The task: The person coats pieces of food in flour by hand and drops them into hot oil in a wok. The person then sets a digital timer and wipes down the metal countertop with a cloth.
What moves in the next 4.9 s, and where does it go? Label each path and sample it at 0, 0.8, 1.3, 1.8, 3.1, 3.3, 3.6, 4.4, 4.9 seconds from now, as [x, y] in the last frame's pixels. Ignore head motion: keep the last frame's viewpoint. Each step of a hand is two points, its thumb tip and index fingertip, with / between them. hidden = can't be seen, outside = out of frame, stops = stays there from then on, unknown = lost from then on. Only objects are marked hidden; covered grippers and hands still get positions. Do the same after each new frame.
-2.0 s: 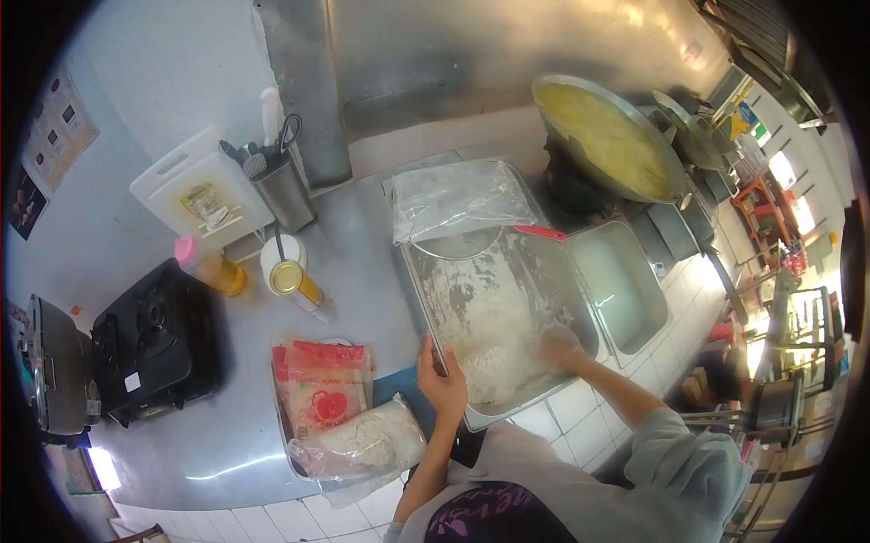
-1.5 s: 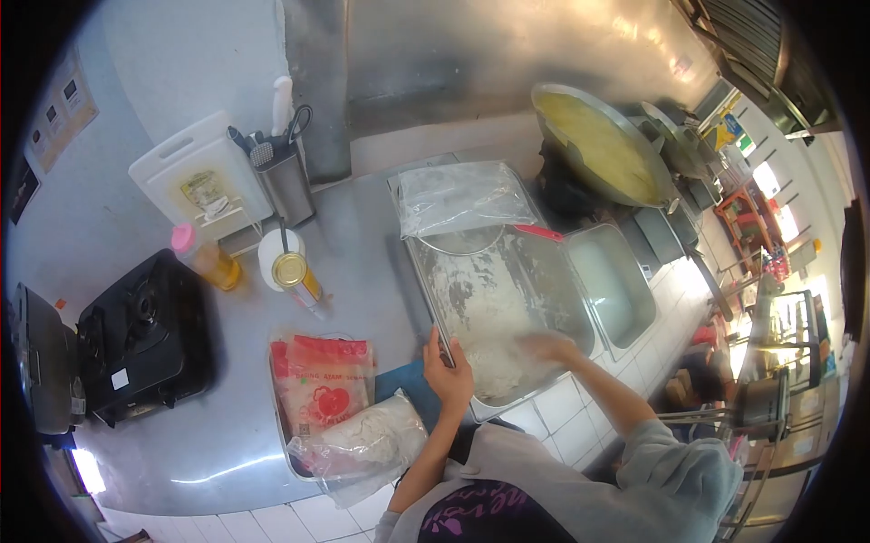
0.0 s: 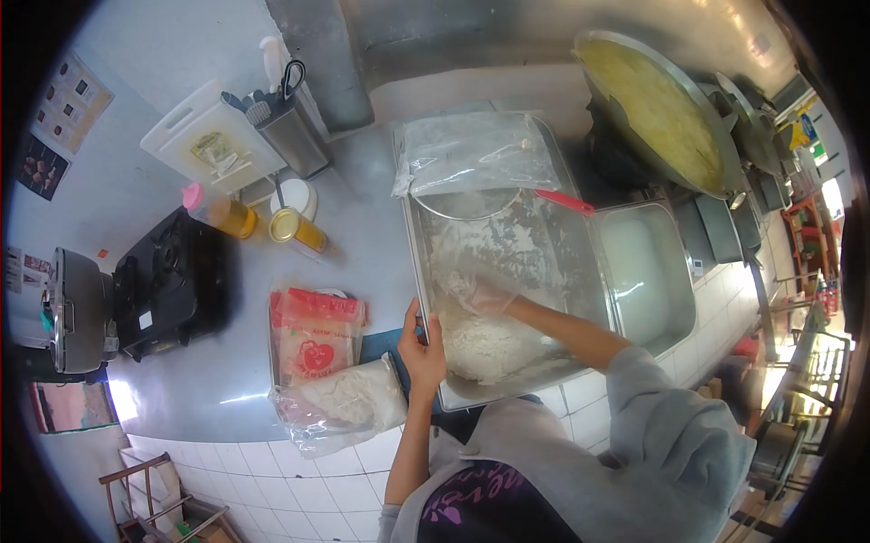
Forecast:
clear plastic sheet: [476, 153] [476, 153] [476, 153] [476, 153] [476, 153] [476, 153] [476, 153] [476, 153] [458, 140]
left hand: [433, 312]/[418, 293] [434, 312]/[418, 292] [450, 326]/[436, 313] [507, 350]/[504, 327] [482, 259]/[496, 266] [481, 258]/[494, 269] [481, 252]/[485, 268] [446, 316]/[448, 308] [314, 429]/[317, 427]
right hand: [456, 285]/[442, 265] [518, 331]/[513, 295] [496, 298]/[488, 283] [472, 260]/[479, 251] [494, 292]/[479, 276] [496, 330]/[485, 301] [521, 346]/[513, 327] [462, 161]/[512, 151] [476, 145]/[520, 139]

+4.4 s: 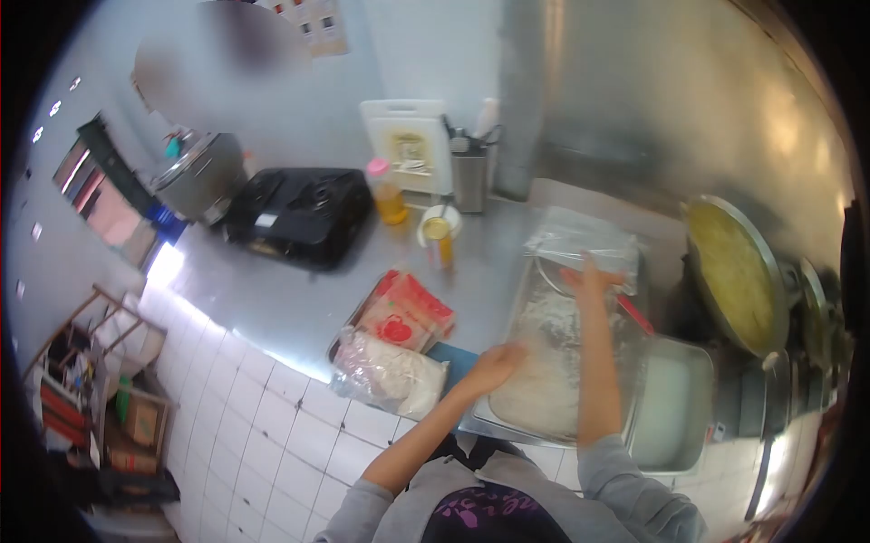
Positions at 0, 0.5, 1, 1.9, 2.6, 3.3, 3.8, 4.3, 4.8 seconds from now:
large steel flour pan: [571, 337] [571, 337] [571, 337] [571, 337] [571, 337] [571, 337] [571, 337] [571, 337] [578, 289]
clear plastic sheet: [585, 247] [583, 237] [600, 261] [596, 398] [594, 397] [558, 363] [383, 334] [392, 331] [392, 331]
clear bag of flour: [390, 373] [392, 373] [407, 359] [624, 229] [627, 262] [617, 202] stops
left hand: [519, 343]/[519, 346] [356, 375]/[356, 378] [391, 359]/[383, 353] [658, 181]/[640, 183] [655, 262]/[640, 258] [344, 323]/[344, 330] [332, 307]/[348, 320] [430, 340]/[419, 310] [518, 314]/[517, 297]
right hand: [579, 250]/[614, 262] [592, 245]/[622, 256] [641, 278]/[666, 272] [620, 412]/[658, 401] [619, 416]/[657, 402] [598, 364]/[636, 336] [409, 329]/[442, 308] [576, 447]/[599, 459] [597, 379]/[613, 378]

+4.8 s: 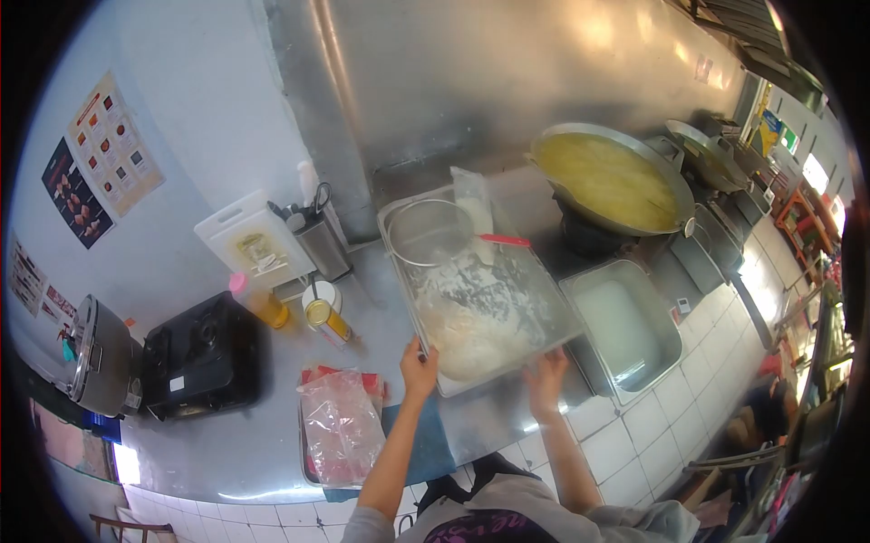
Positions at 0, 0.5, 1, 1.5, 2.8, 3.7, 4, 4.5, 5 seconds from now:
large steel flour pan: [473, 288] [464, 256] [459, 250] stops
steel pan of milky liquid: [623, 329] [620, 329] [617, 335] [584, 363] [526, 373] stops
clear plastic sheet: [341, 424] [341, 424] [341, 424] [341, 424] [338, 436] [226, 513] [239, 499] [230, 518] outside
small metal tray with red printed bags: [340, 426] [340, 426] [340, 426] [340, 426] [328, 441] [228, 515] [242, 503] [233, 521] outside
blue cloth: [426, 441] [426, 441] [426, 441] [426, 441] [426, 441] [321, 426] [384, 411] [416, 438] [258, 469]
left hand: [433, 344]/[422, 330] [415, 291]/[409, 282] [588, 388]/[587, 387] [528, 388]/[519, 392] [301, 464]/[292, 460] outside/[221, 541] [240, 530]/[234, 527] outside outside
right hand: [540, 352]/[555, 341] [662, 359]/[689, 351] [651, 377]/[673, 373] [628, 429]/[641, 423] [351, 444]/[363, 416] [284, 421]/[285, 395] [341, 396]/[352, 369] [379, 420]/[393, 395] [243, 508]/[227, 489]

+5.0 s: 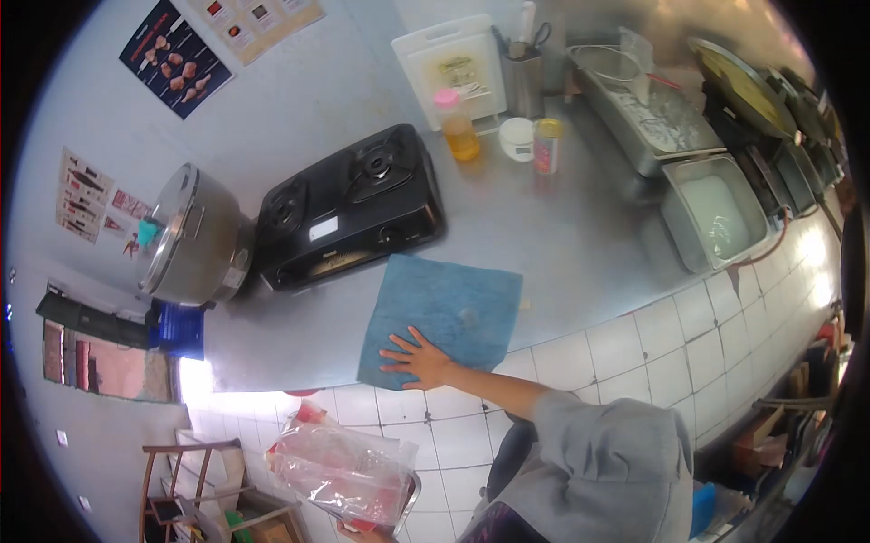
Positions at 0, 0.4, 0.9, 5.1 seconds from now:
clear plastic sheet: [343, 470] [363, 410] [556, 310] [738, 207]
small metal tray with red printed bags: [345, 472] [366, 416] [552, 319] [740, 213]
blue cloth: [439, 322] [630, 291] [733, 330] hidden
left hand: [364, 521]/[341, 517] [358, 457]/[344, 451] [496, 382]/[473, 370] unknown
right hand: [404, 383]/[385, 359] [588, 298]/[600, 272] [759, 330]/[752, 327] unknown

